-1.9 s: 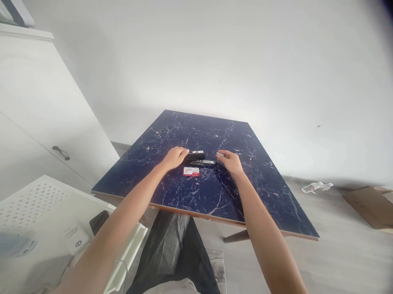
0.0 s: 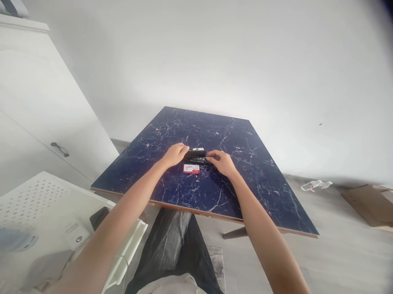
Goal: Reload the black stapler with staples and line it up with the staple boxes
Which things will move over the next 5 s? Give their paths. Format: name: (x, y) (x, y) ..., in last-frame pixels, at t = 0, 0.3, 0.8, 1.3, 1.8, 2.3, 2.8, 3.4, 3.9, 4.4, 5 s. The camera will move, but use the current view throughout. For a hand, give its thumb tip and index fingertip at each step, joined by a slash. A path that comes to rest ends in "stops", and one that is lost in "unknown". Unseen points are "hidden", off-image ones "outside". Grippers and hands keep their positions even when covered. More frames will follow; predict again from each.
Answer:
silver strip of staples: (208, 158) (207, 158) (207, 158) (217, 151) (213, 149) (216, 151) (218, 149) (219, 150) (215, 152) (208, 157) (208, 158)
right hand: (208, 158)/(207, 155) (208, 159)/(206, 157) (209, 160)/(207, 159) (215, 153)/(214, 151) (215, 151)/(214, 149) (215, 153)/(215, 149) (216, 150)/(217, 147) (218, 152)/(219, 147) (214, 154)/(214, 151) (208, 159)/(206, 157) (211, 162)/(210, 155)

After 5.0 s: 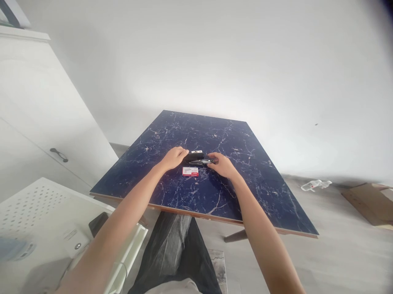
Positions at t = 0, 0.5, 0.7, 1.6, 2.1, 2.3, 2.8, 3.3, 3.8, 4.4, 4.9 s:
black stapler: (194, 158) (193, 159) (193, 158) (193, 158) (193, 157) (193, 157) (203, 159) stops
left hand: (189, 151)/(187, 158) (190, 164)/(191, 157) (190, 164)/(191, 157) (191, 164)/(191, 157) (187, 164)/(190, 152) (188, 164)/(191, 149) (198, 172)/(201, 153) (187, 167)/(192, 161) (191, 174)/(197, 159) (196, 176)/(200, 160) (184, 157)/(184, 156)
right hand: (210, 164)/(208, 157) (206, 163)/(204, 162) (208, 162)/(205, 163) (206, 163)/(205, 161) (207, 161)/(207, 156) (197, 167)/(205, 149) (214, 152)/(221, 143) (207, 156)/(209, 148) (203, 161)/(209, 148) (203, 163)/(203, 150) (204, 162)/(203, 152)

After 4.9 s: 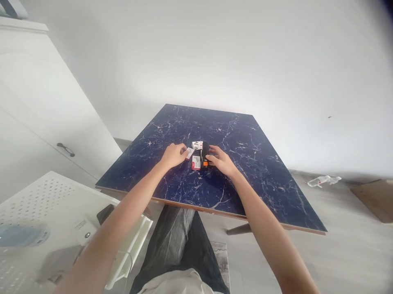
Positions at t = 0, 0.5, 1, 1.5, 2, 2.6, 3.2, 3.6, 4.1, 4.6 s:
black stapler: (205, 155) (206, 155) (205, 156) (205, 156) (205, 155) (204, 155) (204, 155) (204, 155) (205, 155) (240, 145)
red and white staple box: (196, 163) (196, 163) (196, 163) (196, 163) (196, 163) (196, 163) (196, 163) (196, 163) (196, 165) (229, 156)
red and white staple box: (190, 153) (188, 151) (197, 159) (196, 159) (197, 161) (197, 161) (197, 161) (197, 161) (197, 161) (227, 154)
small white box with black print: (197, 145) (197, 145) (197, 145) (197, 145) (198, 146) (197, 147) (197, 152) (196, 153) (197, 154) (227, 148)
left hand: (187, 151)/(187, 150) (192, 159)/(192, 147) (200, 171)/(201, 155) (198, 171)/(200, 149) (198, 152)/(200, 146) (195, 147)/(200, 146) (195, 150)/(198, 147) (200, 166)/(200, 141) (200, 172)/(200, 143) (230, 165)/(229, 140)
right hand: (207, 156)/(207, 146) (207, 156)/(207, 147) (206, 155)/(206, 147) (206, 155)/(206, 148) (206, 155)/(206, 147) (207, 155)/(206, 148) (207, 155)/(206, 148) (206, 155)/(206, 147) (206, 155)/(207, 147) (234, 150)/(236, 144)

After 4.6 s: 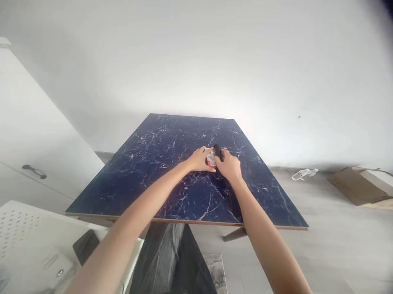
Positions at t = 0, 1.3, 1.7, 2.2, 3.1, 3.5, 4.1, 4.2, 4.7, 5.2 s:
black stapler: (219, 153) (250, 142) (251, 143) (243, 148) stops
red and white staple box: (211, 164) (239, 153) hidden hidden (236, 158) stops
red and white staple box: (211, 160) (238, 151) (240, 152) (238, 152) stops
small white box with black print: (211, 154) (239, 146) (240, 146) (235, 146) stops
left hand: (215, 171)/(212, 147) (245, 160)/(241, 139) (245, 156)/(240, 139) (209, 152)/(204, 162) (194, 156)/(195, 146) (195, 157)/(197, 148) (192, 151)/(194, 147) (192, 151)/(194, 147) (193, 152)/(195, 151) (189, 151)/(191, 149)
right hand: (217, 156)/(219, 150) (246, 151)/(247, 154) (246, 150)/(253, 146) (238, 154)/(231, 151) (203, 156)/(194, 155) (202, 157)/(193, 156) (200, 155)/(195, 146) (198, 155)/(194, 147) (196, 155)/(193, 152) (196, 153)/(193, 151)

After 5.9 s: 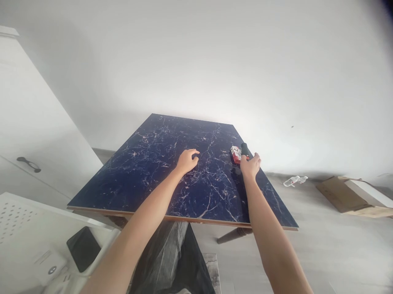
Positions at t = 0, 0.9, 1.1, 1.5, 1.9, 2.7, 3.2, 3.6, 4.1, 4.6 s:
black stapler: (246, 151) (229, 149) (203, 147) (152, 148) (155, 149) (158, 143) (159, 146) (159, 148) (174, 154) (175, 153)
red and white staple box: (236, 160) (222, 158) (197, 158) (145, 160) hidden hidden hidden hidden (143, 161) hidden
red and white staple box: (236, 156) (221, 155) (196, 154) (145, 155) hidden hidden hidden hidden (141, 155) (141, 155)
small white box with black print: (236, 150) (220, 149) (196, 147) (147, 147) (148, 144) stops
left hand: (196, 158)/(201, 154) (150, 149)/(154, 146) (144, 148)/(148, 145) (141, 142)/(147, 147) (143, 140)/(142, 132) (161, 147)/(156, 138) (162, 151)/(155, 139) (160, 156)/(153, 143) (166, 159)/(175, 155) (165, 157)/(172, 150)
right hand: (245, 157)/(255, 153) (228, 155)/(231, 151) (203, 153)/(206, 148) (151, 159)/(156, 148) (162, 158)/(161, 149) (174, 152)/(174, 151) (170, 155)/(169, 153) (170, 156)/(168, 153) (183, 146)/(177, 148) (188, 145)/(182, 144)

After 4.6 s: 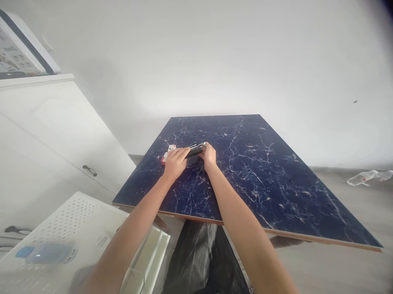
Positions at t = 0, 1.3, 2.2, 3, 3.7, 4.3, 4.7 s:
black stapler: (194, 152) (176, 151) (177, 149) (170, 147) stops
red and white staple box: hidden (163, 160) (170, 155) stops
left hand: (185, 157)/(191, 149) (162, 153)/(162, 150) (176, 156)/(177, 149) (178, 150)/(180, 155) (198, 150)/(197, 150) (215, 158)/(217, 162) (213, 158)/(216, 161)
right hand: (208, 143)/(202, 143) (179, 166)/(177, 162) (196, 154)/(193, 149) (203, 149)/(199, 150) (221, 150)/(219, 153) (213, 163)/(209, 153) (212, 163)/(209, 153)

